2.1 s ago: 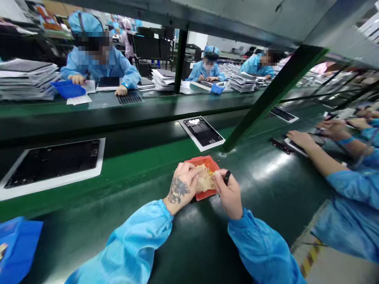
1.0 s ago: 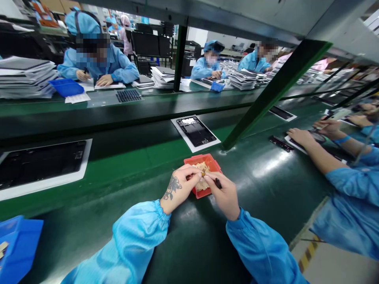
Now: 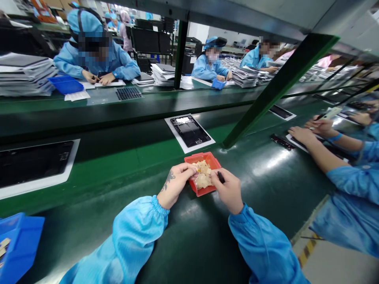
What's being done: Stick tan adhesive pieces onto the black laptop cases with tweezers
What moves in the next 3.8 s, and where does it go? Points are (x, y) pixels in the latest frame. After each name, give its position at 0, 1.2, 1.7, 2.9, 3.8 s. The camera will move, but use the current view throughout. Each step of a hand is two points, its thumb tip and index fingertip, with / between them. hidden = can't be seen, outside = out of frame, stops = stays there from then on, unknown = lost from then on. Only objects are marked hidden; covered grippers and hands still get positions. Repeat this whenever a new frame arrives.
black tweezers: (221, 177) (226, 217) (222, 215) (250, 208) (238, 202)
black laptop case on white sheet: (190, 131) (190, 131) (190, 131) (190, 131) (165, 137)
small tan adhesive piece with wire: (196, 170) (193, 190) (194, 190) (209, 190) (206, 190)
left hand: (197, 169)/(199, 171) (188, 189)/(196, 182) (189, 190)/(197, 184) (156, 158)/(162, 153) (154, 149)/(154, 148)
right hand: (212, 173)/(211, 179) (211, 212)/(210, 206) (208, 212)/(205, 207) (233, 204)/(234, 201) (218, 198)/(220, 194)

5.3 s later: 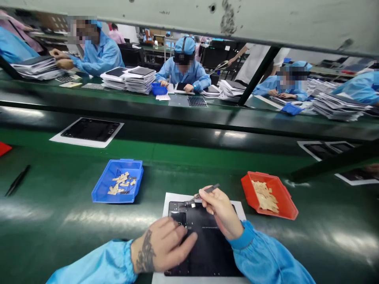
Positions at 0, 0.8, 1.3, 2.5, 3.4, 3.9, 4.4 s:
black tweezers: (203, 194) (198, 196) (197, 197) (196, 198) (203, 197) (202, 195) (202, 198)
small tan adhesive piece with wire: (191, 205) (183, 202) stops
left hand: (186, 239)/(197, 235) (179, 218)/(185, 213) (176, 219)/(182, 215) (179, 218)/(180, 204) (180, 218)/(180, 204) (181, 221)/(180, 204) (181, 222)/(182, 204)
right hand: (200, 189)/(202, 192) (192, 195)/(194, 196) (190, 198)/(192, 199) (189, 198)/(190, 200) (194, 197)/(197, 198) (195, 192)/(198, 196) (193, 197)/(195, 199)

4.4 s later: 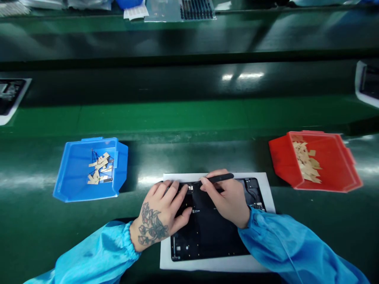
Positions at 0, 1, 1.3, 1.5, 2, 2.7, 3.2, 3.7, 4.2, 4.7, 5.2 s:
black tweezers: (214, 179) (207, 186) (207, 185) (242, 166) (252, 208) (214, 202) (207, 191) (211, 193) (241, 192) (240, 186) (239, 187)
black laptop case on white sheet: (216, 220) (216, 220) (216, 220) (220, 221) (217, 216) (103, 95) stops
small tan adhesive piece with wire: hidden hidden hidden hidden hidden hidden hidden (86, 151) (214, 197) (210, 192) (214, 190)
left hand: (187, 206)/(188, 186) (187, 207)/(191, 188) (186, 206)/(190, 189) (179, 184)/(182, 179) (186, 170)/(181, 175) (107, 84)/(105, 91) (106, 155)/(110, 156) (77, 161)/(88, 156) (210, 211)/(218, 206) (207, 186)/(206, 185) (215, 193)/(206, 188)
right hand: (202, 179)/(205, 180) (199, 188)/(201, 187) (200, 185)/(203, 184) (226, 166)/(230, 165) (234, 207)/(242, 204) (204, 205)/(202, 205) (199, 192)/(199, 190) (207, 188)/(202, 192) (221, 195)/(221, 201) (214, 187)/(215, 191) (215, 184)/(215, 190)

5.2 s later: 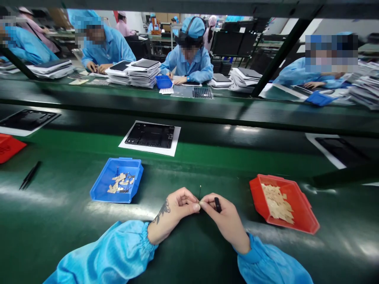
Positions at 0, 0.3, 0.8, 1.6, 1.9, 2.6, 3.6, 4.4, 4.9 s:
black tweezers: (217, 205) (221, 206) (343, 230) (319, 228) (309, 228) (313, 218) (297, 258) (258, 246) (235, 239)
small tan adhesive piece with wire: (200, 205) (204, 206) (315, 204) (283, 207) (282, 208) (264, 196) (221, 207) (220, 216) (221, 216)
left hand: (199, 205)/(195, 203) (204, 209)/(201, 209) (281, 193)/(273, 196) (287, 207)/(283, 208) (286, 208)/(285, 211) (266, 195)/(263, 187) (215, 206)/(223, 197) (215, 212)/(225, 206) (215, 213)/(225, 205)
right hand: (201, 201)/(201, 207) (206, 203)/(206, 209) (323, 207)/(321, 206) (292, 210)/(287, 209) (287, 213)/(278, 208) (301, 207)/(294, 209) (267, 249)/(260, 236) unknown

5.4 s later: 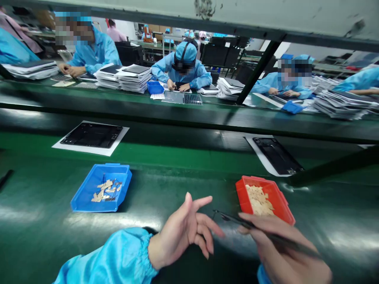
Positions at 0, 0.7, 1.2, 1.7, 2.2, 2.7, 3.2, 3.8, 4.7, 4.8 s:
black tweezers: (266, 234) (197, 201) (202, 206) (303, 236) (333, 241) (319, 232) (339, 241) (282, 233) (194, 199) (195, 198)
black laptop case on white sheet: (277, 155) (277, 155) (277, 155) (277, 155) (268, 158) (260, 157) (230, 150) (193, 250) (200, 244) (200, 244)
small tan adhesive piece with wire: (216, 214) (191, 218) (193, 221) (272, 244) (298, 247) (294, 242) (308, 245) (256, 234) (182, 210) (182, 213)
left hand: (186, 193)/(213, 201) (179, 194)/(185, 194) (181, 188)/(186, 189) (223, 169)/(228, 168) (245, 169)/(252, 165) (247, 168)/(242, 170) (223, 160)/(218, 163) outside (172, 220)/(182, 218) (175, 228)/(183, 223)
right hand: (244, 227)/(242, 221) (194, 198)/(196, 198) (200, 200)/(201, 203) (300, 230)/(294, 230) (334, 234)/(321, 233) (320, 226)/(311, 229) (340, 235)/(330, 234) (280, 231)/(279, 231) (191, 193)/(194, 197) (191, 195)/(194, 198)

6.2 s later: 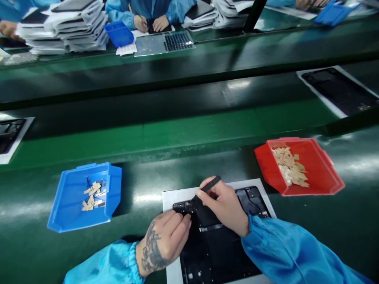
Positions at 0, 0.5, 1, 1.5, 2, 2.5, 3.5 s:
black tweezers: (206, 189) (205, 191) (221, 195) (214, 191) (212, 190) (224, 194) (209, 215)
left hand: (185, 225)/(192, 216) (187, 220)/(188, 204) (188, 221)/(188, 203) (192, 227)/(187, 204) (191, 226)/(187, 205) (194, 226)/(193, 202) (192, 228)/(193, 209)
right hand: (198, 190)/(200, 190) (197, 193)/(200, 192) (207, 195)/(209, 196) (203, 192)/(207, 191) (202, 190)/(206, 191) (212, 194)/(213, 192) (200, 216)/(194, 216)

